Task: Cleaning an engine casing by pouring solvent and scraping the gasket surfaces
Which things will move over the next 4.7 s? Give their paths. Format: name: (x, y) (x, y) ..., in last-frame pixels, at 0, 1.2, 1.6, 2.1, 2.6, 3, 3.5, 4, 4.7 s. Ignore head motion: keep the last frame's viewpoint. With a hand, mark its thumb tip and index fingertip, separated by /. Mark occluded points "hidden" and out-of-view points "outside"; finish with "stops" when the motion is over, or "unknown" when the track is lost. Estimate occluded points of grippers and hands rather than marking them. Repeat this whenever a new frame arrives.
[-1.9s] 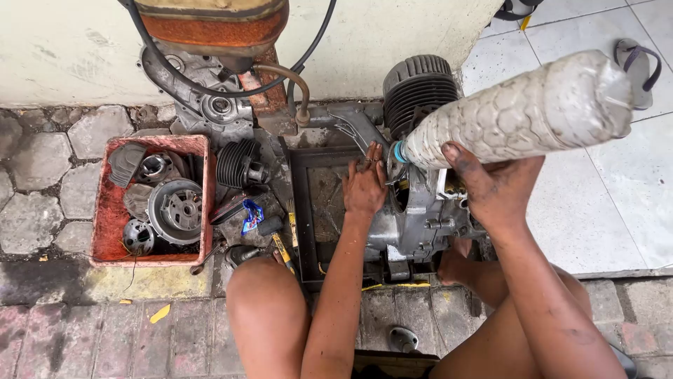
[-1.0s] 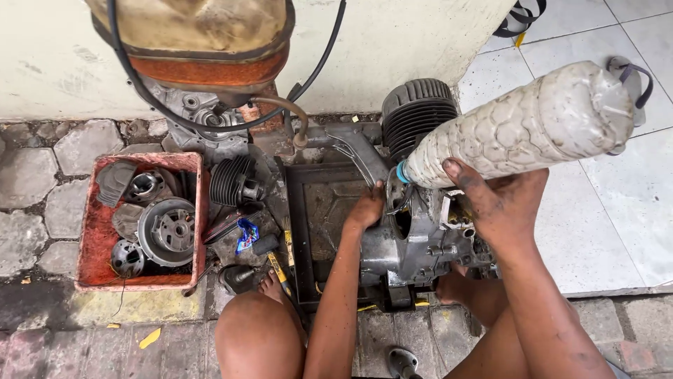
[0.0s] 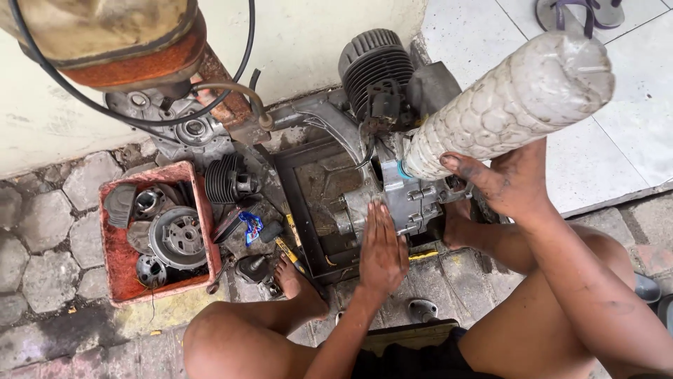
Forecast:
grimy plastic bottle with blue cap: (512, 106) (505, 116) (563, 75) (570, 58) (566, 47) (580, 42) (598, 37) (600, 11) outside
left hand: (401, 236)/(383, 207) (424, 211)/(422, 196) (411, 209)/(415, 192) (400, 209)/(409, 189) (437, 187)/(437, 158) (439, 174)/(427, 198) (450, 167)/(445, 189) (441, 135)/(435, 113) (445, 98)/(429, 104)
right hand: (448, 158)/(476, 117) (453, 168)/(493, 106) (485, 135)/(541, 72) (476, 119)/(533, 66) (473, 116)/(521, 59) (485, 111)/(549, 47) (496, 108)/(563, 44) (501, 68)/(551, 30) (500, 54)/(544, 4)

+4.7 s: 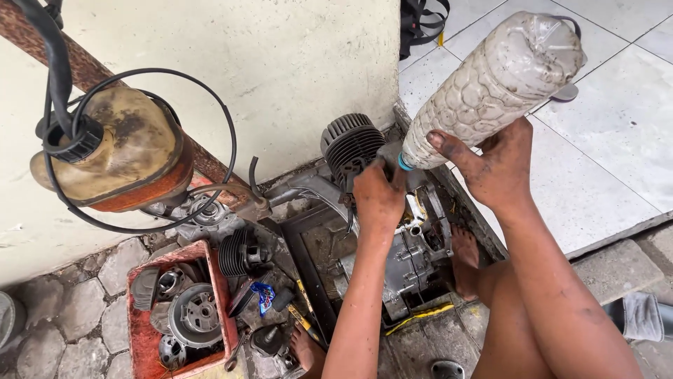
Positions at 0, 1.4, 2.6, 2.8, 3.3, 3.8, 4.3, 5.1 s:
grimy plastic bottle with blue cap: (492, 89) (479, 81) (539, 129) (520, 133) (530, 132) (531, 124) (523, 157) (473, 180)
left hand: (408, 171)/(397, 176) (395, 157)/(394, 135) (444, 221)/(442, 219) (442, 214)/(455, 197) (449, 215)/(461, 219) (449, 268)/(437, 231) (461, 288)/(437, 261) (445, 263)/(433, 266)
right hand: (437, 138)/(463, 96) (417, 129)/(455, 89) (480, 179)/(521, 131) (466, 186)/(492, 143) (471, 186)/(503, 134) (470, 183)/(510, 124) (476, 221)/(487, 180) (449, 247)/(446, 196)

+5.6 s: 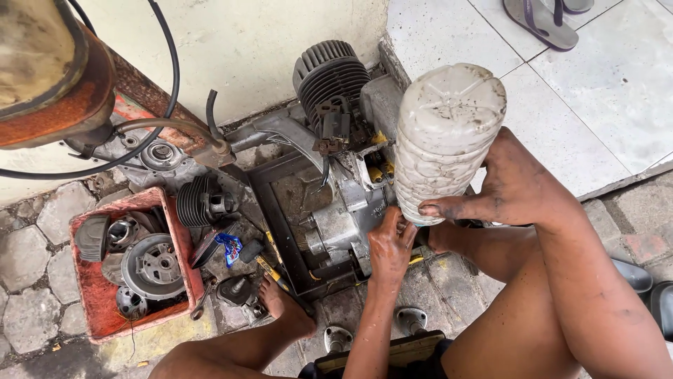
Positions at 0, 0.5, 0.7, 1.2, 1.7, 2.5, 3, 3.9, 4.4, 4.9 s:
grimy plastic bottle with blue cap: (445, 140) (434, 150) (431, 152) (469, 137) (473, 133) (488, 122) (509, 111) (523, 87) (533, 71) (569, 27)
left hand: (417, 221)/(405, 217) (409, 216)/(400, 200) (409, 224)/(402, 209) (415, 216)/(397, 205) (429, 216)/(407, 222) (429, 205)/(412, 204) (434, 204)/(418, 208) (426, 183)/(413, 187) (429, 187)/(415, 178) (451, 202)/(446, 177)
right hand: (428, 210)/(422, 156) (429, 222)/(417, 166) (429, 224)/(418, 178) (447, 214)/(443, 148) (450, 207)/(448, 125) (456, 199)/(458, 132) (471, 191)/(482, 120) (465, 171)/(485, 107) (457, 152)/(480, 96) (484, 78)/(509, 44)

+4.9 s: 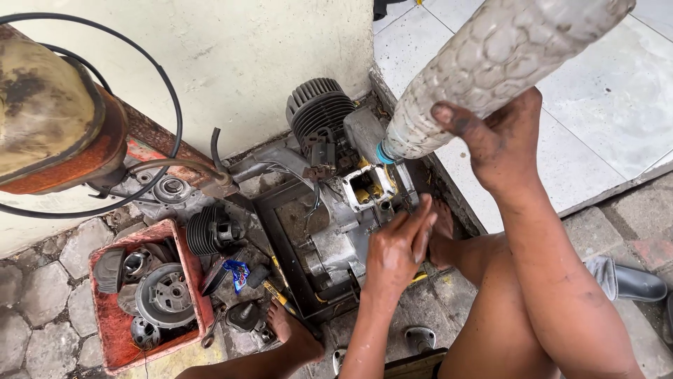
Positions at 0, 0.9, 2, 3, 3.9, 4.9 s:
grimy plastic bottle with blue cap: (502, 63) (482, 105) (434, 135) (430, 121) (409, 140) (385, 145)
left hand: (432, 219)/(426, 195) (394, 246)/(372, 219) (388, 238)/(392, 215) (392, 250)/(388, 211) (377, 237)/(369, 213) (369, 231)/(367, 212)
right hand: (437, 109)/(457, 78) (435, 155)/(460, 100) (395, 191)/(403, 147) (389, 179)/(399, 147) (384, 201)/(396, 142) (353, 210)/(364, 152)

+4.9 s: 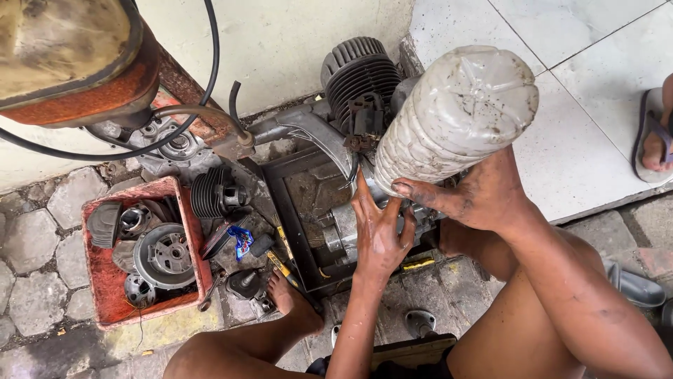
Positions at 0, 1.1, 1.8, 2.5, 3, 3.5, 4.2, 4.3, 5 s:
grimy plastic bottle with blue cap: (455, 119) (428, 105) (440, 114) (416, 135) (420, 123) (421, 132) (417, 128) (416, 125) (443, 170)
left hand: (405, 212)/(404, 191) (413, 199)/(375, 173) (413, 201)/(379, 176) (421, 206)/(379, 177) (411, 208)/(376, 186) (405, 208)/(378, 184) (373, 196)/(370, 189) (370, 193)/(370, 186) (397, 227)/(372, 214)
right hand: (405, 188)/(428, 124) (379, 164)/(418, 113) (393, 172)/(431, 110) (419, 173)/(441, 139) (392, 178)/(416, 129) (387, 185)/(407, 143) (403, 178)/(414, 136) (406, 177)/(417, 137) (448, 200)/(455, 165)

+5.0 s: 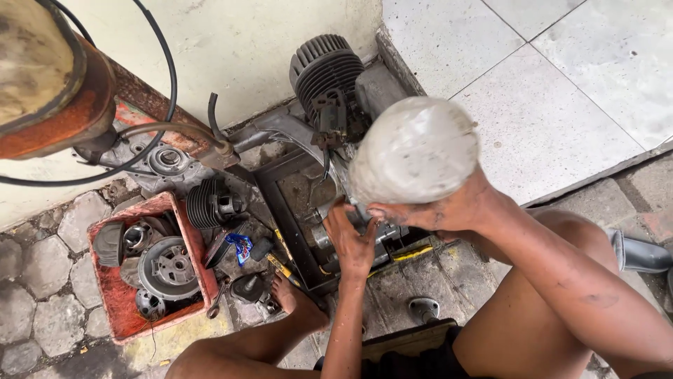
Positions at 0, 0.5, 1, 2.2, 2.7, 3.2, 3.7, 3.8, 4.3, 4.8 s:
grimy plastic bottle with blue cap: (412, 154) (492, 209) (491, 218) (469, 267) (436, 242) (421, 224) (424, 245) (433, 244) (436, 241) (431, 239)
left hand: (380, 215)/(353, 205) (384, 215)/(343, 203) (368, 208)/(343, 186) (370, 242)/(337, 193) (332, 212)/(313, 199) (316, 210)/(294, 207) (324, 206)/(306, 208) (329, 207)/(306, 208) (347, 213)/(303, 201) (369, 228)/(342, 202)
right hand: (421, 184)/(423, 148) (462, 221)/(446, 193) (443, 230)/(461, 211) (420, 272)/(433, 256) (399, 253)/(401, 238) (378, 247)/(389, 218) (385, 255)/(395, 226) (387, 253)/(402, 226) (400, 254)/(423, 215) (392, 246)/(405, 222)

